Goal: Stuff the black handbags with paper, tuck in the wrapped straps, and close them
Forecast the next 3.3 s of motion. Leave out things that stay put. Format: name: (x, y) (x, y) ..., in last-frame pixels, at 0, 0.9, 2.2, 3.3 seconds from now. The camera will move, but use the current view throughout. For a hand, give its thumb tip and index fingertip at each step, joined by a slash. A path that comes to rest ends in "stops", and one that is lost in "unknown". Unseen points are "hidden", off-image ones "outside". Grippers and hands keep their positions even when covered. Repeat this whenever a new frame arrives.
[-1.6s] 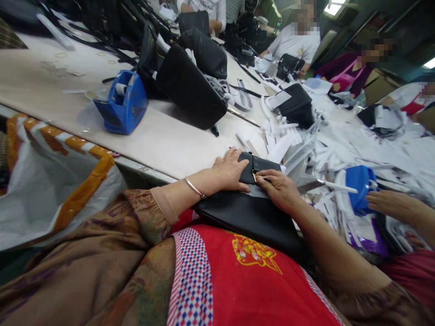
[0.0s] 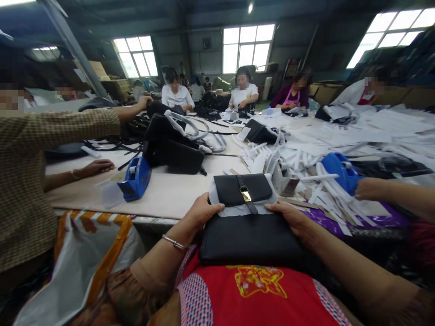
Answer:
black handbag with gold buckle: (248, 225) (245, 220) (242, 218) (241, 223)
left hand: (225, 206)/(221, 198) (257, 194)/(260, 186) (254, 203)/(253, 204) unknown
right hand: (265, 207)/(260, 201) (258, 197)/(256, 197) (260, 185)/(265, 191) (256, 198)/(252, 196)

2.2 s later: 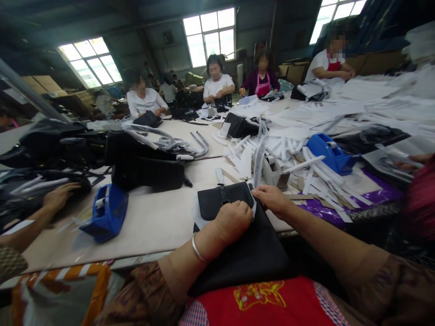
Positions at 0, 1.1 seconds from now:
right hand: (250, 193)/(257, 198) (249, 209)/(245, 207)

